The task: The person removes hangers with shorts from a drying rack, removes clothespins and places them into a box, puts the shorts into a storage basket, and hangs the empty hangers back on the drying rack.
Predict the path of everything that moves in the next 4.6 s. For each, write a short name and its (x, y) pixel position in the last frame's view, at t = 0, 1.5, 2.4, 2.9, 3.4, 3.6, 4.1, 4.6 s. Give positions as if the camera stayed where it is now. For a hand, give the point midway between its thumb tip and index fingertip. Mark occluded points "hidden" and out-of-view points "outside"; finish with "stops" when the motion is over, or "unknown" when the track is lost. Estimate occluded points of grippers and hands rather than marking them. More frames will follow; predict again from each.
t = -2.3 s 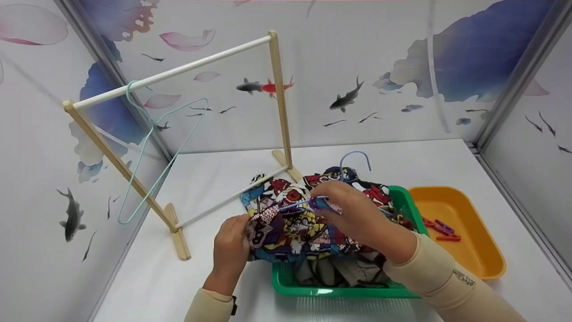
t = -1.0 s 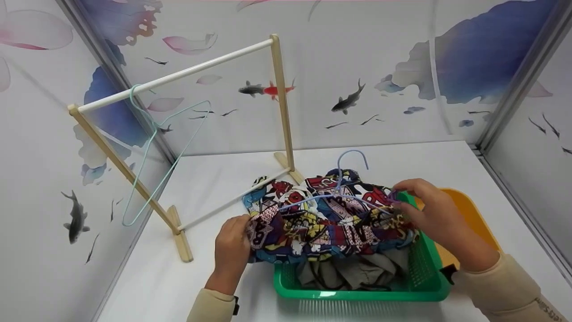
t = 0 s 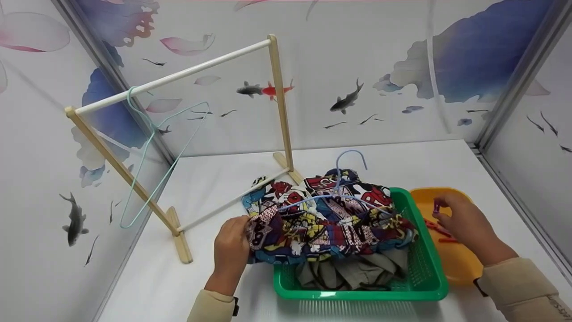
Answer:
purple clothespin: (437, 208) hidden hidden (446, 253) stops
right hand: (435, 210) (436, 246) unknown

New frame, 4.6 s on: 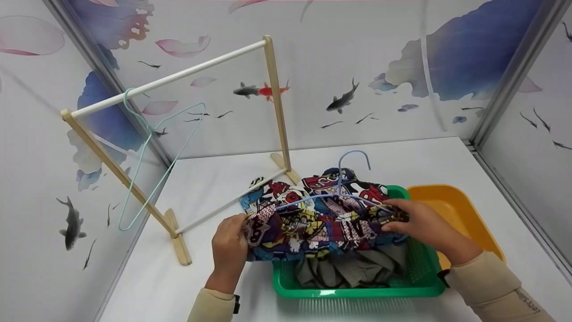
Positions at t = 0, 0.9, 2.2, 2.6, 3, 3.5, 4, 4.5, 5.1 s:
blue wire hanger: (340, 198) (346, 191) (357, 189) (356, 190) (359, 189) (364, 189) (369, 189) (376, 188) (380, 188)
colorful comic-print shorts: (324, 220) (329, 216) (333, 214) (332, 214) (332, 214) (335, 212) stops
left hand: (248, 218) (259, 217) (302, 199) (303, 201) (304, 203) (300, 202) (293, 203) (288, 205) (280, 205)
right hand: (384, 214) (398, 204) (411, 202) (410, 203) (412, 201) (418, 201) (423, 202) (430, 201) (432, 201)

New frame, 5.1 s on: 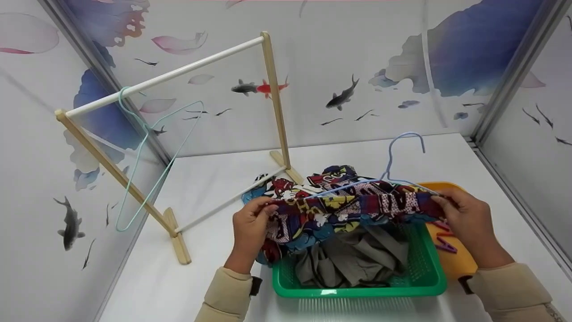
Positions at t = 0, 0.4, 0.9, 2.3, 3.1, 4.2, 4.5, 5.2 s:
blue wire hanger: (382, 185) (386, 185) (388, 182) (381, 184) (376, 189) (375, 196) stops
left hand: (281, 203) (278, 205) (278, 207) (301, 226) (303, 236) (300, 234) (298, 220) (311, 205)

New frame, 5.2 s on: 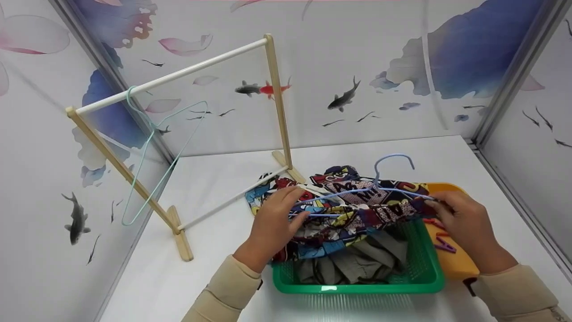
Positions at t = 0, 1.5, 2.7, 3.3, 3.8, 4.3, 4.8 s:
blue wire hanger: (374, 196) (366, 197) (343, 192) (318, 190) (295, 174) (286, 173) (278, 169)
left hand: (311, 202) (308, 203) (280, 191) (259, 191) (241, 194) (235, 200) (234, 203)
right hand: (432, 203) (428, 203) (425, 204) (427, 206) (426, 212) (417, 221) (405, 238)

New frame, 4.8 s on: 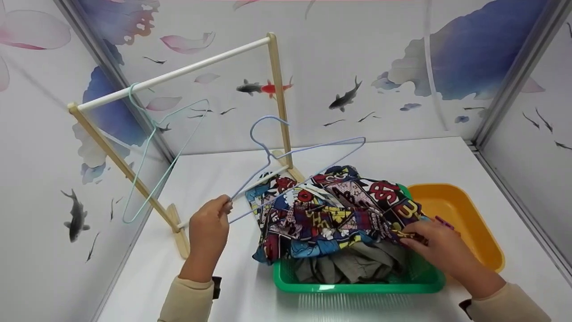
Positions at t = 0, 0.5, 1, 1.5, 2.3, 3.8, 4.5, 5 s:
blue wire hanger: (280, 168) (273, 165) (270, 162) (257, 156) (235, 141) (222, 116) (219, 106) (220, 106)
left hand: (235, 202) (235, 205) (239, 207) (238, 206) (230, 196) (244, 151) (241, 140) (243, 139)
right hand: (405, 239) (399, 252) (398, 257) (427, 248) (431, 253) stops

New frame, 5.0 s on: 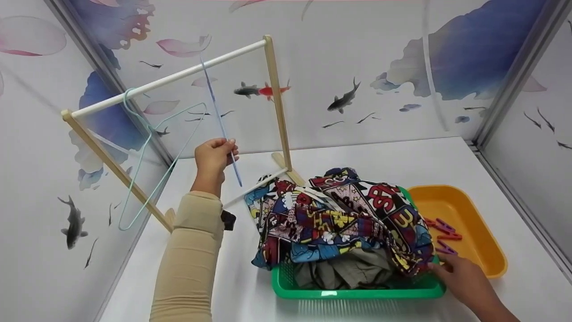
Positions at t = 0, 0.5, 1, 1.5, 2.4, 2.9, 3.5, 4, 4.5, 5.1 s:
blue wire hanger: (216, 110) (217, 114) (221, 118) stops
left hand: (240, 143) (239, 145) (238, 148) (235, 149) (234, 153) (233, 162) (240, 199) (266, 208) (278, 201) (283, 206)
right hand: (431, 260) (431, 260) (431, 260) (431, 260) (430, 259) (437, 255) (443, 225) (410, 196) (377, 178) (376, 180)

